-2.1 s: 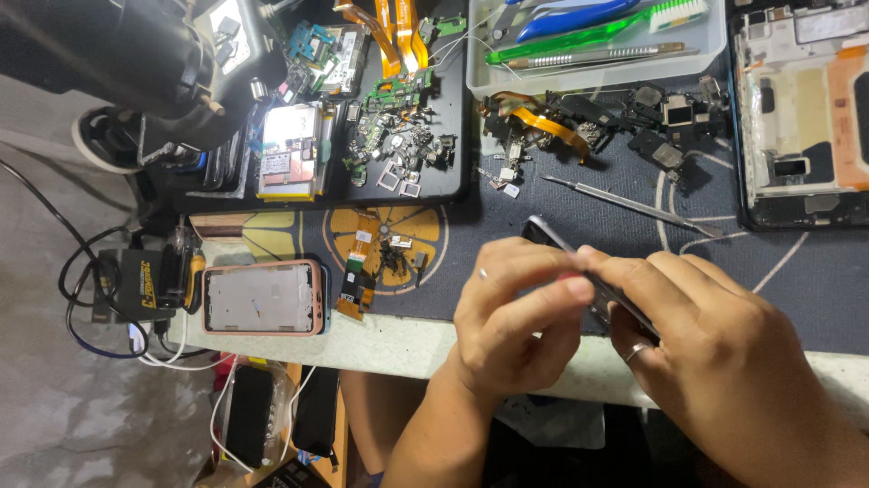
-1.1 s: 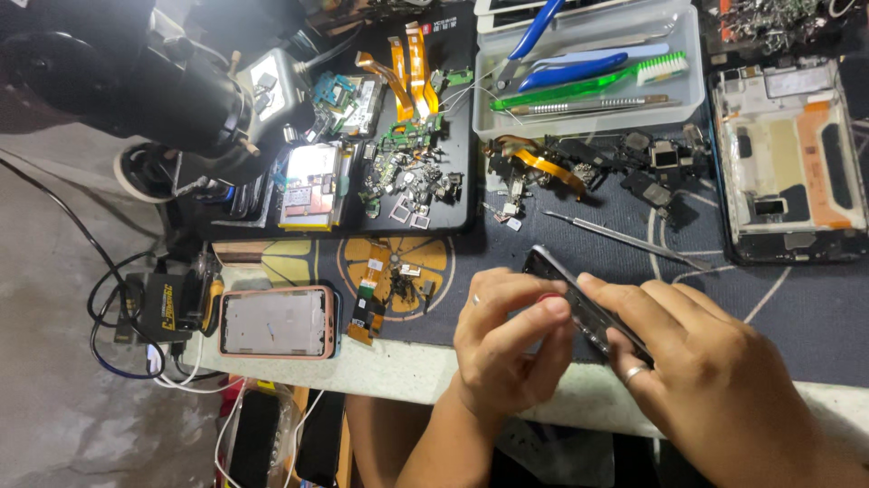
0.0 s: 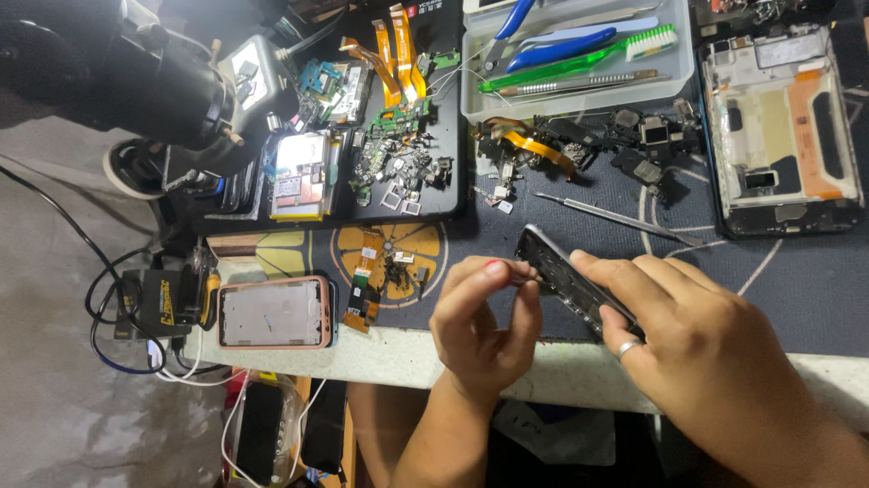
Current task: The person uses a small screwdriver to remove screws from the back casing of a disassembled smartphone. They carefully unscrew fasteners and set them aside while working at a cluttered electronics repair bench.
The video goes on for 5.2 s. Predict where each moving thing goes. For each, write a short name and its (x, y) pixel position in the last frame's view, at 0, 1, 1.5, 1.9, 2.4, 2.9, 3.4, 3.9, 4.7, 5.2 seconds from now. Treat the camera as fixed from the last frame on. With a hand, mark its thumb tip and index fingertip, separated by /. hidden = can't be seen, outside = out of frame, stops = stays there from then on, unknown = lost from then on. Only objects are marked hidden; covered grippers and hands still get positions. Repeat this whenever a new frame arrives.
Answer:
gray smartphone back casing: (584, 294) (598, 309) (598, 309) (598, 309) (605, 303) stops
small screwdriver with red cap: (513, 275) (501, 267) (522, 275) (528, 275) (515, 315) (525, 302) (507, 291) (511, 289) (507, 287) (501, 284)
left hand: (528, 282)/(490, 265) (488, 268)/(437, 247) (521, 269)/(467, 244) (522, 269)/(471, 245) (527, 318)/(483, 319) (544, 304)/(504, 307) (516, 294)/(487, 299) (520, 291)/(484, 297) (514, 291)/(474, 292) (502, 288)/(464, 291)
right hand: (606, 321)/(582, 254) (589, 295)/(595, 281) (588, 308)/(594, 291) (578, 315)/(589, 282) (613, 306)/(597, 228) (612, 299)/(591, 226) stops

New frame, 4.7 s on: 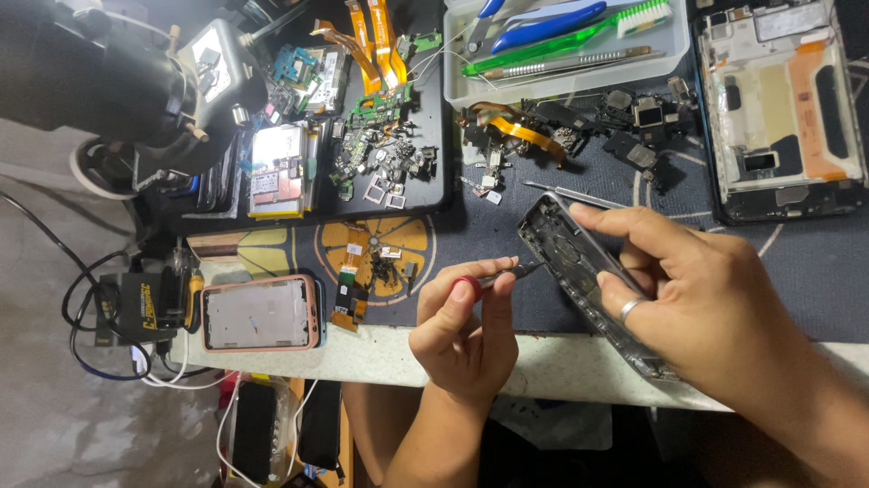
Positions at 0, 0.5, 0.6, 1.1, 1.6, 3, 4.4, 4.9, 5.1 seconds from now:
small screwdriver with red cap: (498, 278) (492, 274) (491, 272) (490, 272) (480, 266) (473, 265) (460, 263) (456, 270) (457, 269)
left hand: (506, 280)/(462, 285) (494, 277)/(452, 284) (495, 279)/(451, 285) (493, 277)/(449, 286) (481, 270)/(436, 273) (470, 268)/(423, 270) (459, 264)/(402, 258) (455, 266)/(416, 272) (453, 264)/(415, 269)
right hand: (605, 285)/(582, 208) (606, 285)/(586, 209) (606, 283)/(587, 207) (609, 281)/(589, 210) (611, 281)/(591, 213) (613, 278)/(594, 208) (599, 283)/(583, 210) (587, 284)/(572, 213) (584, 285)/(569, 213)

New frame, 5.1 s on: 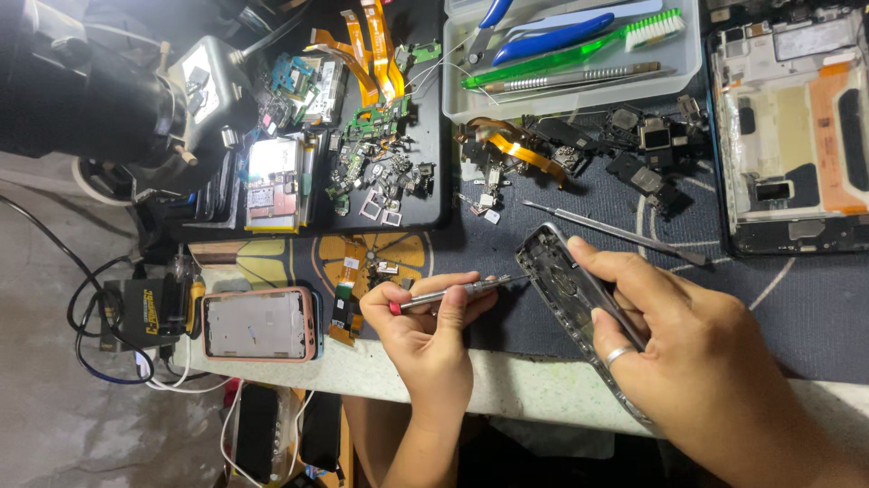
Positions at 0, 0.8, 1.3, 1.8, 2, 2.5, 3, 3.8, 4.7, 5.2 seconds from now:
gray smartphone back casing: (589, 316) (606, 310) (608, 307) (610, 310) (611, 309) (616, 304) (607, 305) (583, 305) (571, 292) (573, 294)
small screwdriver with red cap: (458, 291) (475, 311) (461, 297) (482, 317) (473, 316) (472, 308) (468, 316) (463, 338) (479, 326) (518, 349)
left hand: (453, 286)/(414, 291) (490, 311)/(447, 337) (469, 295)/(425, 309) (499, 316)/(460, 343) (489, 314)/(449, 341) (489, 309)/(452, 339) (487, 313)/(420, 315) (482, 330)/(412, 351) (497, 323)/(432, 327) (537, 351)/(465, 323)
right hand: (591, 319)/(578, 243) (615, 305)/(601, 233) (618, 304)/(602, 233) (622, 304)/(606, 229) (622, 302)/(607, 226) (630, 297)/(621, 221) (608, 296)/(604, 210) (605, 317)/(578, 234) (603, 310)/(573, 239) (594, 310)/(568, 242)

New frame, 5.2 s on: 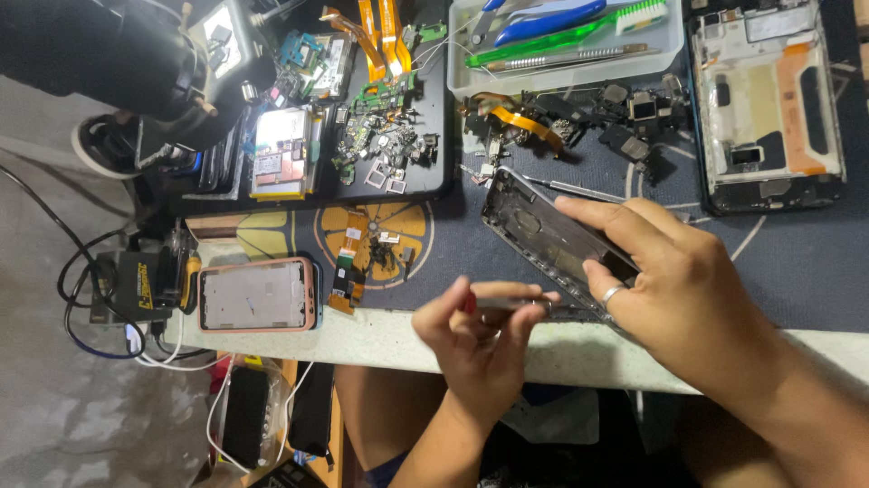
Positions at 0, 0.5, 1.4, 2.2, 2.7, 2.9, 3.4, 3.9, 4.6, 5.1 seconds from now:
gray smartphone back casing: (563, 249) (563, 249) (554, 254) (537, 255) (538, 252) stops
small screwdriver with red cap: (513, 304) (503, 286) (476, 268) (487, 268) (492, 263) (491, 266) (496, 263) (521, 252) (533, 255) (532, 256)
left hand: (531, 309)/(465, 279) (513, 289)/(455, 253) (494, 279)/(443, 260) (508, 268)/(463, 261) (513, 266)/(472, 256) (510, 267)/(470, 257) (518, 262)/(480, 252) (529, 255)/(517, 246) (544, 254)/(527, 249) (540, 261)/(526, 253)
right hand: (583, 266)/(559, 200) (582, 263)/(561, 199) (586, 276)/(550, 212) (580, 289)/(537, 225) (580, 289)/(538, 223) (581, 290)/(540, 222) (579, 290)/(538, 222) (579, 297)/(535, 228) (587, 302)/(538, 225) (578, 296)/(536, 225)

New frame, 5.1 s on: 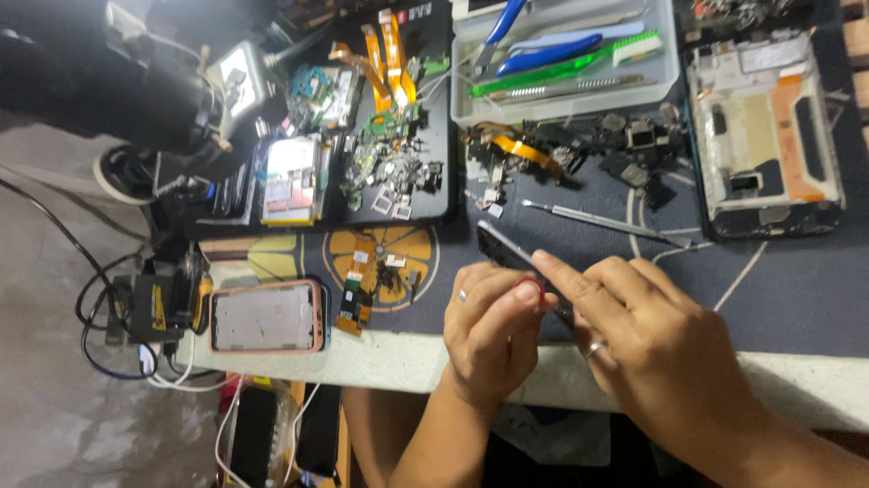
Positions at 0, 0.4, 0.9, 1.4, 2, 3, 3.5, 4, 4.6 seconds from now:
gray smartphone back casing: (539, 278) (537, 277) (541, 279) (541, 280) (542, 279) (549, 272) (566, 275) (565, 276) (562, 281)
small screwdriver with red cap: (535, 287) (515, 287) (520, 287) (511, 285) (502, 282) (476, 269) (478, 262) (498, 264) (501, 263)
left hand: (544, 292)/(529, 285) (549, 284)/(512, 284) (530, 291)/(512, 291) (524, 292)/(500, 288) (515, 288)/(490, 283) (493, 275)/(426, 255) (477, 270)/(421, 246) (496, 265)/(437, 240) (504, 266)/(441, 243)
right hand: (581, 326)/(539, 256) (583, 331)/(537, 255) (584, 326)/(541, 254) (582, 324)/(538, 252) (583, 320)/(538, 250) (585, 312)/(544, 249) (573, 304)/(568, 269) (574, 295)/(584, 279) (570, 301)/(573, 278)

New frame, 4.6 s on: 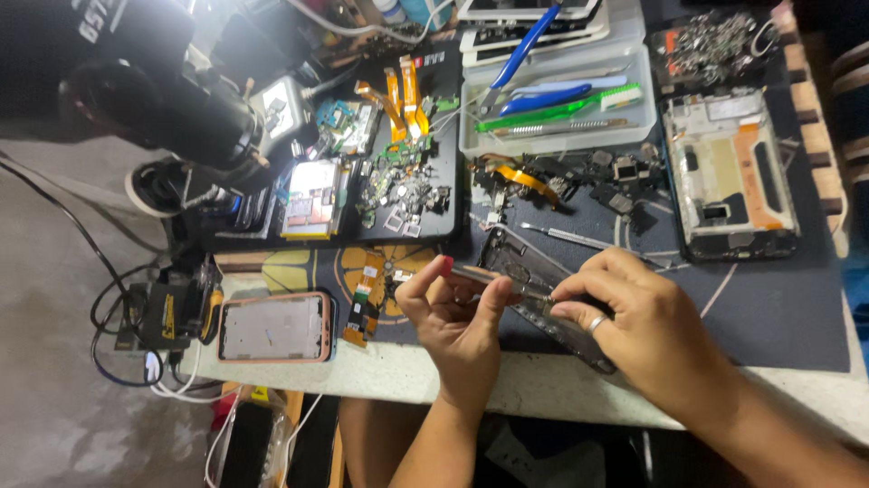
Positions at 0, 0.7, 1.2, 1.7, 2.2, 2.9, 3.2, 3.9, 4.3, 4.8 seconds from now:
gray smartphone back casing: (551, 298) (554, 293) (545, 278) (538, 279) stops
small screwdriver with red cap: (497, 282) (480, 289) (496, 300) (502, 301) (518, 294) (530, 288) (528, 285) (515, 294) (518, 293) (522, 288)
left hand: (500, 285)/(445, 263) (490, 295)/(436, 278) (512, 304)/(472, 296) (521, 304)/(478, 302) (534, 297)/(507, 292) (542, 293)/(524, 284) (531, 292)/(521, 282) (525, 295)/(498, 291) (530, 293)/(505, 292) (539, 294)/(517, 284)
right hand: (558, 316)/(560, 295) (576, 311)/(559, 285) (575, 302)/(555, 258) (570, 311)/(544, 266) (570, 314)/(540, 266) (574, 319)/(540, 264) (572, 318)/(540, 263) (571, 311)/(544, 261) (571, 316)/(542, 263) (569, 318)/(541, 263)

